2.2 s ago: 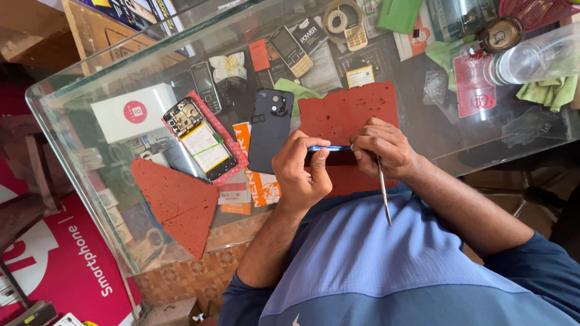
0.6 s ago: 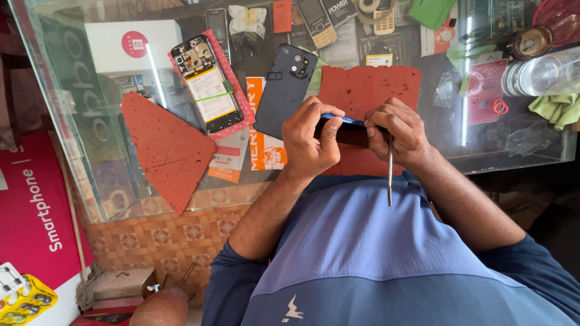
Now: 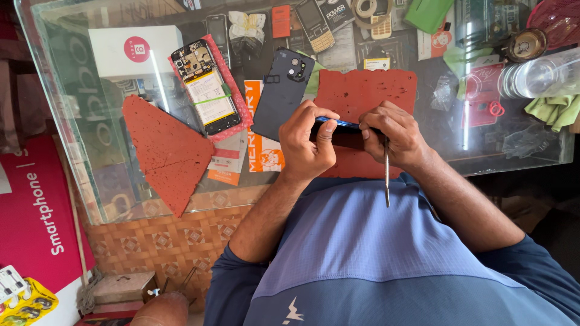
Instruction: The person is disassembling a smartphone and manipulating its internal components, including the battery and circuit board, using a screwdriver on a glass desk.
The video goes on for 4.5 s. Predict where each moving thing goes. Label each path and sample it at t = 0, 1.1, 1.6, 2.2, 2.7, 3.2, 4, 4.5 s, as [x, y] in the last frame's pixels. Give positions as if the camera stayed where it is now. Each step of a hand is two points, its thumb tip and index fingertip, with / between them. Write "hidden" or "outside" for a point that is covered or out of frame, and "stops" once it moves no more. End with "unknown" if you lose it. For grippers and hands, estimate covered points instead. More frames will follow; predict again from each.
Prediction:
opened blue smartphone with exposed white battery: [349, 130] [366, 128] [364, 133] stops
thin metal pry tool: [387, 168] hidden [448, 83] stops
left hand: [334, 115]/[331, 117] [331, 155]/[348, 147] [370, 120]/[385, 110] [378, 107]/[374, 110] [382, 103]/[385, 102] [363, 112]/[358, 109] [354, 139]/[349, 135] [331, 136]/[326, 133]
right hand: [365, 127]/[366, 125] [410, 148]/[429, 121] [450, 96]/[455, 91] [499, 78]/[503, 76] [496, 91]/[501, 81] [471, 99]/[480, 82] [449, 111]/[460, 84] [445, 122]/[455, 87]

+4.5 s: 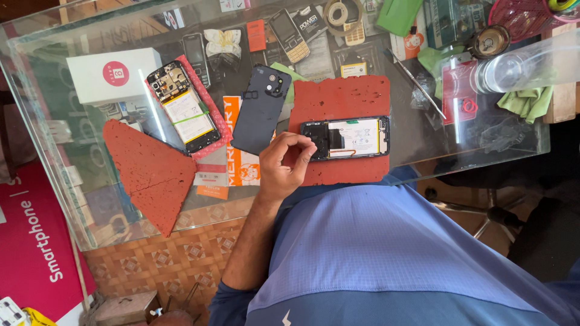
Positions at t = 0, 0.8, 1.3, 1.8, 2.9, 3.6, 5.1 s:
opened blue smartphone with exposed white battery: [344, 139] [344, 139] [347, 122] [347, 124] [344, 131] stops
small blue screwdriver: hidden hidden hidden hidden [378, 153] [350, 166] [333, 154]
left hand: [313, 146]/[307, 143] [311, 167]/[307, 165] [314, 156]/[307, 156] [312, 153]/[305, 155] [314, 163]/[294, 151] [328, 160]/[309, 152] [267, 102]/[266, 94]
right hand: [423, 124]/[429, 89] [416, 149]/[418, 104] [375, 140]/[391, 89] [369, 146]/[393, 102] [364, 161]/[391, 152] [343, 169]/[359, 161] [322, 158]/[337, 146]

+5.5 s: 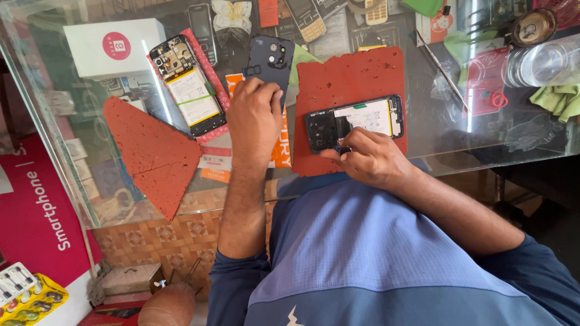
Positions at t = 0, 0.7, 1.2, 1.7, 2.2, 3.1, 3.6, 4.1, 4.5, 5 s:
small blue screwdriver: [343, 149] [337, 148] [369, 134] [357, 146] [337, 128] [331, 115] [332, 110] [338, 111] [331, 114] [334, 109]
left hand: [278, 91]/[276, 92] [291, 123]/[287, 119] [319, 143]/[298, 132] [326, 145]/[305, 132] [320, 130]/[300, 117] [310, 124]/[305, 103] [301, 122]/[291, 104] [298, 118]/[296, 108] [313, 99]/[313, 92] [331, 153]/[309, 112]
right hand: [329, 156]/[349, 156] [336, 161]/[349, 154] [353, 140]/[391, 132] [342, 150]/[380, 148] [332, 133]/[346, 129] [336, 118]/[341, 111] [326, 120]/[347, 103] [322, 118]/[337, 102] [320, 123]/[330, 110] [327, 113]/[335, 103]

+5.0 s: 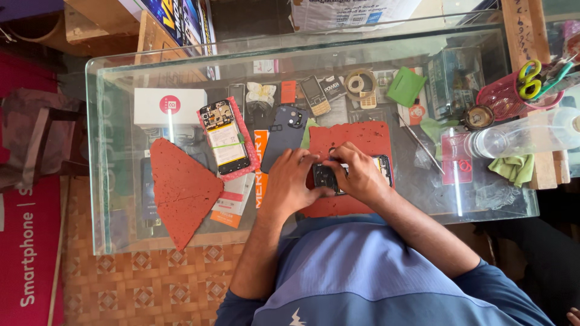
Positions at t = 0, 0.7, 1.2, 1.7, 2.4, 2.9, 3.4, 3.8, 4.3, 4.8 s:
small blue screwdriver: [333, 160] [368, 125] [341, 155] [342, 150] [356, 164] [330, 163] [327, 165] [332, 168] [328, 165] [326, 166]
left hand: [331, 194]/[315, 160] [333, 196]/[320, 157] [331, 167]/[327, 160] [320, 168]/[318, 166] [329, 172]/[324, 170] [316, 169]/[313, 166] [304, 180]/[318, 168] [297, 176]/[307, 164] [281, 170]/[289, 159] [287, 169]/[294, 160]
right hand: [328, 163]/[334, 155] [365, 131]/[371, 128] [337, 162]/[342, 157] [343, 159]/[341, 157] [347, 170]/[373, 165] [328, 170]/[340, 161] [331, 169]/[337, 162] [320, 168]/[335, 156] [315, 170]/[331, 157] [315, 171]/[332, 162]

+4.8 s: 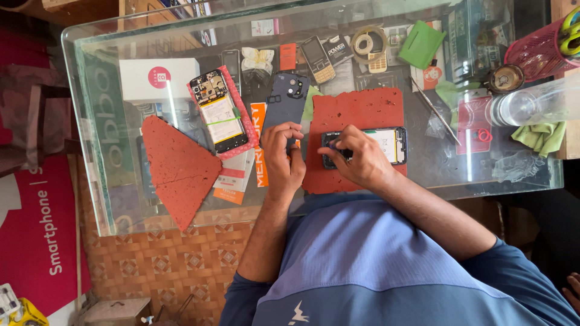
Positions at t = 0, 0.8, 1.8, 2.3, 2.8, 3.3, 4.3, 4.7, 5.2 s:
small blue screwdriver: [333, 144] [332, 141] [363, 127] [374, 148] [359, 164] [331, 161] stops
left hand: [290, 148]/[298, 138] [269, 69]/[269, 68] [269, 77]/[265, 74] [328, 156]/[305, 139] [333, 165]/[312, 147] [322, 163]/[308, 144] [308, 136]/[307, 128] [323, 122]/[320, 123] [317, 117]/[310, 116]
right hand: [321, 150]/[340, 139] [326, 150]/[337, 144] [353, 139]/[381, 122] [360, 158]/[397, 147] [344, 171]/[382, 166] [338, 167]/[340, 157] [322, 170]/[334, 168] [326, 177]/[328, 164] [328, 171]/[332, 163]

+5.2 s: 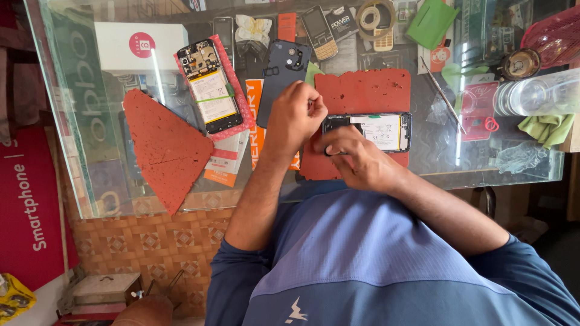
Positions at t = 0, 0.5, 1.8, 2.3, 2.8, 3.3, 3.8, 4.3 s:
small blue screwdriver: [332, 150] [333, 139] [435, 108] [432, 112] [427, 115] [421, 110] [429, 112] [434, 114]
left hand: [320, 101]/[313, 100] [314, 110]/[293, 94] [405, 118]/[409, 89] [405, 124]/[408, 95] [375, 93]/[385, 78] [380, 89]/[377, 89] [382, 96]/[379, 93] [380, 126]/[377, 113]
right hand: [329, 160]/[335, 153] [332, 152]/[334, 140] [432, 114]/[457, 92] [429, 118]/[452, 97] [419, 115]/[436, 97] [413, 117]/[424, 99] [412, 107]/[440, 92] [423, 115]/[440, 97]

